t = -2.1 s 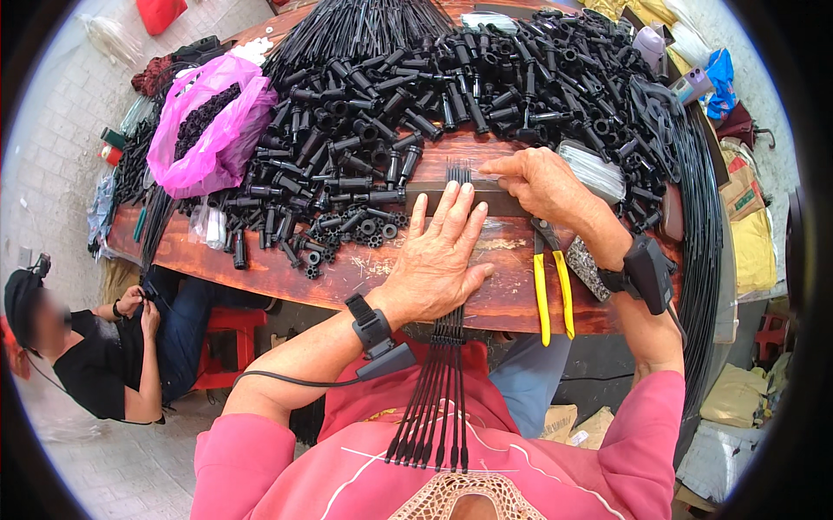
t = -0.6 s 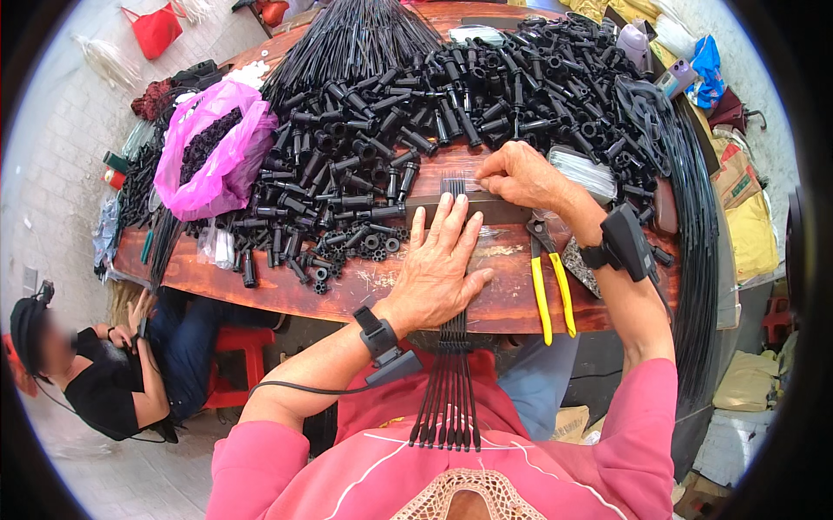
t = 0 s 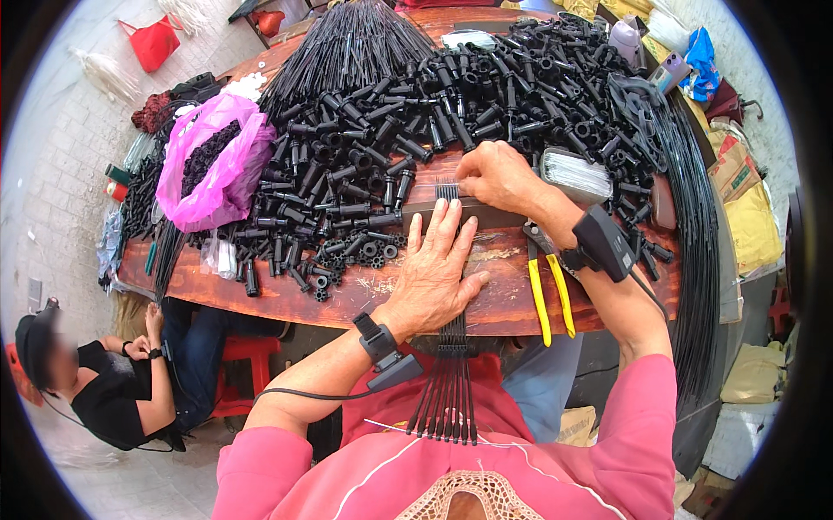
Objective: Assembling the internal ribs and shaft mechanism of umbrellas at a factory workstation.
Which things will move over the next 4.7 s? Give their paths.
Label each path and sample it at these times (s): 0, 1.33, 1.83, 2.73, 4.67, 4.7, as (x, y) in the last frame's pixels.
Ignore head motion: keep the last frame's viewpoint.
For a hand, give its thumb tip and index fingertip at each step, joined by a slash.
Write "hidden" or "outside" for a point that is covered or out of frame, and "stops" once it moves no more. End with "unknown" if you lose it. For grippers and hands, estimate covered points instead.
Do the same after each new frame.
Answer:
thin metal wire: (449, 185) (488, 196) (471, 187) (464, 186) (449, 187) (449, 185)
right hand: (469, 186)/(466, 171) (518, 188)/(512, 182) (505, 195)/(486, 181) (505, 186)/(482, 177) (487, 184)/(469, 179) (487, 183)/(469, 179)

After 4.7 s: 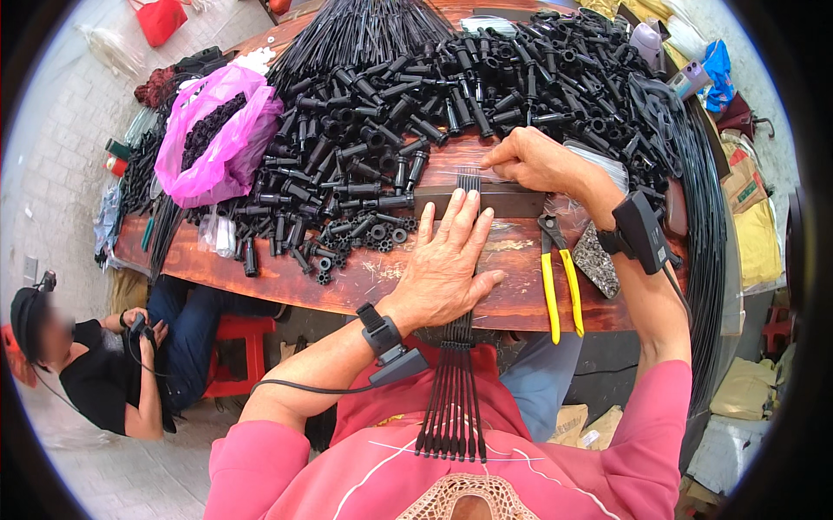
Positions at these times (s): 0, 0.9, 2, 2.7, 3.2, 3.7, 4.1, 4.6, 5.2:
bundle of black umbrella ribs: hidden (455, 323) (446, 370) (443, 315) (573, 367) (563, 307) (506, 286) (469, 286) (438, 364)
right hand: (505, 170)/(486, 165) (451, 365)/(437, 332) (523, 245)/(515, 246) (525, 305)/(506, 282) (707, 258)/(681, 239) (611, 340)/(601, 303) (483, 375)/(479, 347) (444, 370)/(446, 349) (428, 384)/(422, 367)

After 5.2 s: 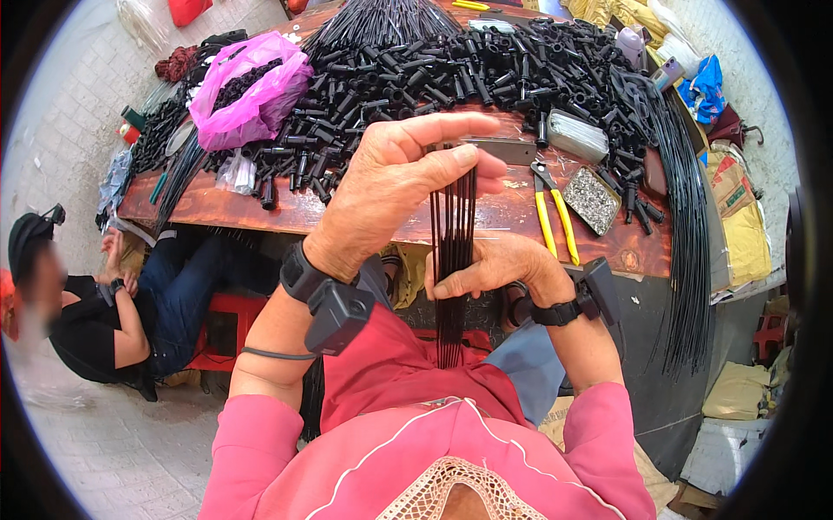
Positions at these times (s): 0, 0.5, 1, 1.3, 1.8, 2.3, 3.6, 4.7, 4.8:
bundle of black umbrella ribs: (452, 253) (476, 279) (453, 381) (457, 380) (456, 380) (451, 368) stops
left hand: (468, 144)/(489, 123) (490, 350)/(512, 195) (467, 262)/(474, 239) (464, 238)/(473, 227) (451, 247)/(461, 233) (425, 223)/(448, 223) (443, 224)/(456, 227) (319, 196)/(319, 188) (309, 187)/(310, 180)
right hand: (437, 298)/(430, 288) (453, 307)/(450, 315) (446, 292)/(443, 305) (432, 291)/(429, 288) (448, 288)/(440, 298) (445, 283)/(437, 294) (454, 275)/(446, 286) (452, 282)/(443, 294) (452, 284)/(442, 294)

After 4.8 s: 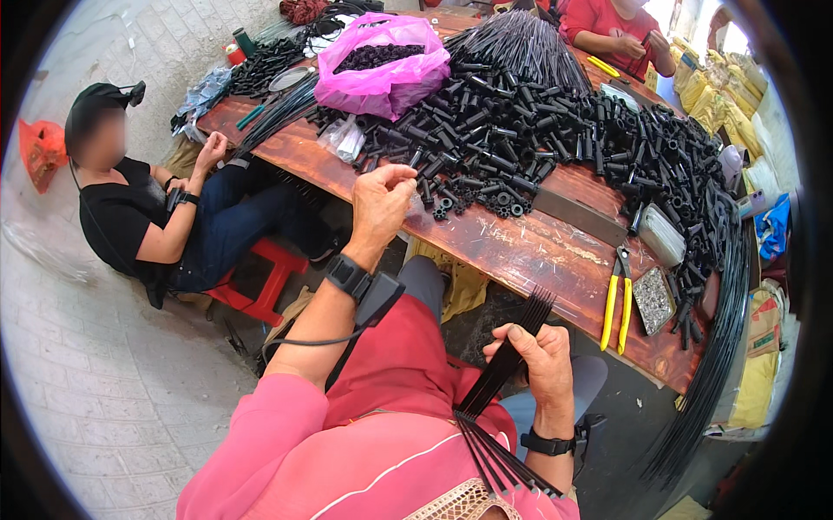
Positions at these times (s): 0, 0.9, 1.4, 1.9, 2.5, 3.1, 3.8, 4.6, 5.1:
thin metal wire: hidden hidden hidden hidden (535, 306) (531, 301) (529, 290) (522, 298) (523, 297)
black plastic umbrella runner sleeve: (372, 168) (366, 138) (381, 168) (399, 180) (372, 193) (474, 257) (474, 250) (474, 247) (464, 249)
small black notched umbrella top cap: hidden hidden hidden hidden (414, 202) (510, 278) (512, 272) stops
left hand: (412, 181)/(414, 174) (368, 157)/(375, 138) (390, 178)/(387, 160) (424, 189)/(404, 184) (418, 191)/(423, 191) (504, 278)/(513, 254) (507, 269)/(517, 247) (508, 266)/(518, 240) (501, 266)/(517, 244)
right hand: (513, 329)/(498, 334) (511, 330)/(498, 336) (505, 334)/(492, 340) (502, 336)/(487, 342) (505, 337)/(491, 343) (500, 331)/(485, 341) stops

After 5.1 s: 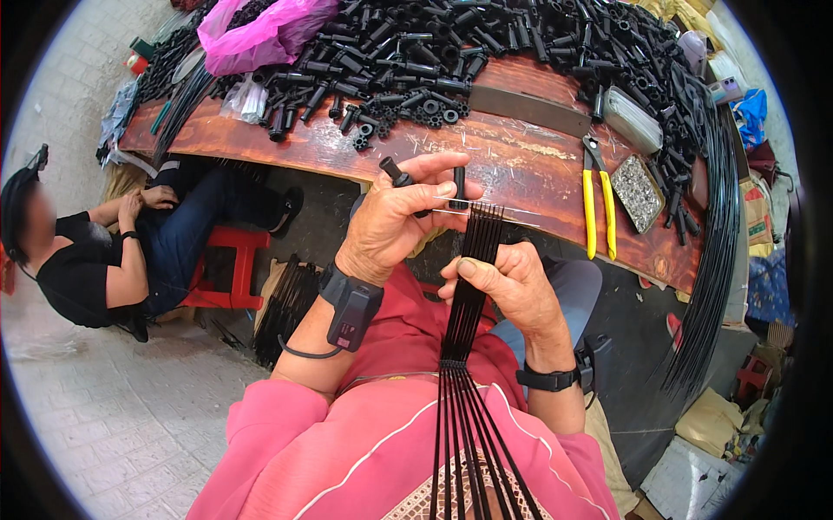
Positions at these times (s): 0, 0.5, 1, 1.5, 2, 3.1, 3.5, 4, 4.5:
bundle of black umbrella ribs: (454, 355) (454, 356) (454, 356) (453, 356) (456, 356) (471, 361) (471, 359) stops
thin metal wire: (482, 214) (482, 212) (481, 215) (482, 219) (480, 214) (482, 220) (481, 213) (493, 215) (497, 220)
black plastic umbrella runner sleeve: (397, 175) (399, 173) (403, 173) (403, 174) (399, 187) (414, 193) (412, 192) (409, 200) (407, 204)
left hand: (444, 184)/(460, 154) (447, 183)/(456, 152) (452, 193)/(462, 163) (459, 196)/(471, 163) (451, 211)/(468, 175) (465, 209)/(470, 186) (459, 198)/(465, 182) (464, 199)/(465, 180) (463, 206)/(460, 185)

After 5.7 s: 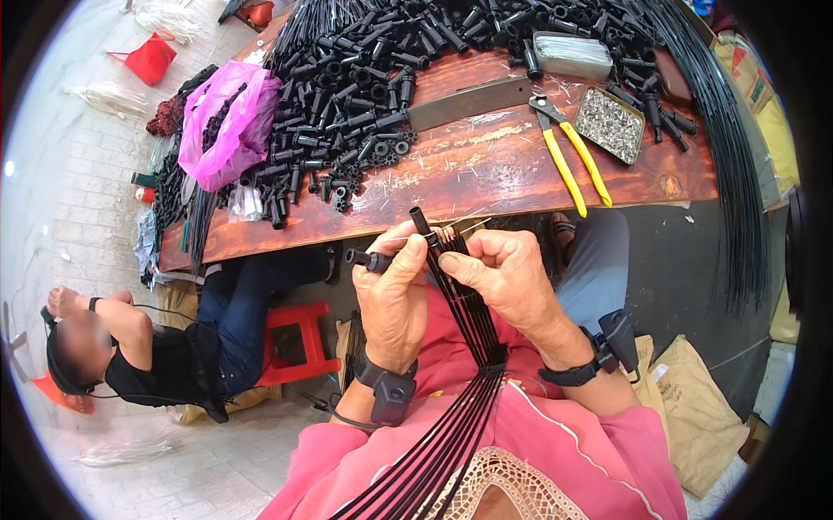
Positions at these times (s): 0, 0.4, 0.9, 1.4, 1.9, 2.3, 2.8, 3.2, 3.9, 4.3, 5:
bundle of black umbrella ribs: (491, 360) (494, 359) (483, 359) (480, 359) (472, 360) (477, 359) (476, 359) (483, 362) (478, 362) stops
black plastic umbrella runner sleeve: (370, 261) (375, 255) (372, 255) (380, 251) (389, 238) (400, 245) (393, 238) (367, 192) (425, 173) (424, 173) (414, 178)
small black notched umbrella top cap: (422, 225) (426, 227) (424, 226) (431, 223) (442, 214) (453, 208) (447, 207) (457, 205) (452, 217) stops
left hand: (415, 240)/(416, 219) (410, 242)/(427, 221) (405, 237)/(421, 220) (412, 236)/(429, 221) (424, 227)/(437, 210) (441, 241)/(437, 196) (432, 241)/(426, 195) (360, 190)/(368, 166) (426, 180)/(434, 154) (436, 176)/(443, 162) (413, 186)/(425, 153)
right hand: (446, 258)/(463, 276) (453, 254)/(462, 274) (446, 252)/(446, 261) (450, 246)/(450, 253) (450, 244)/(441, 191) (462, 241)/(448, 200) (460, 239)/(445, 215) (465, 237)/(452, 219) (457, 234)/(450, 221) (456, 236)/(447, 219) (454, 228)/(447, 220)

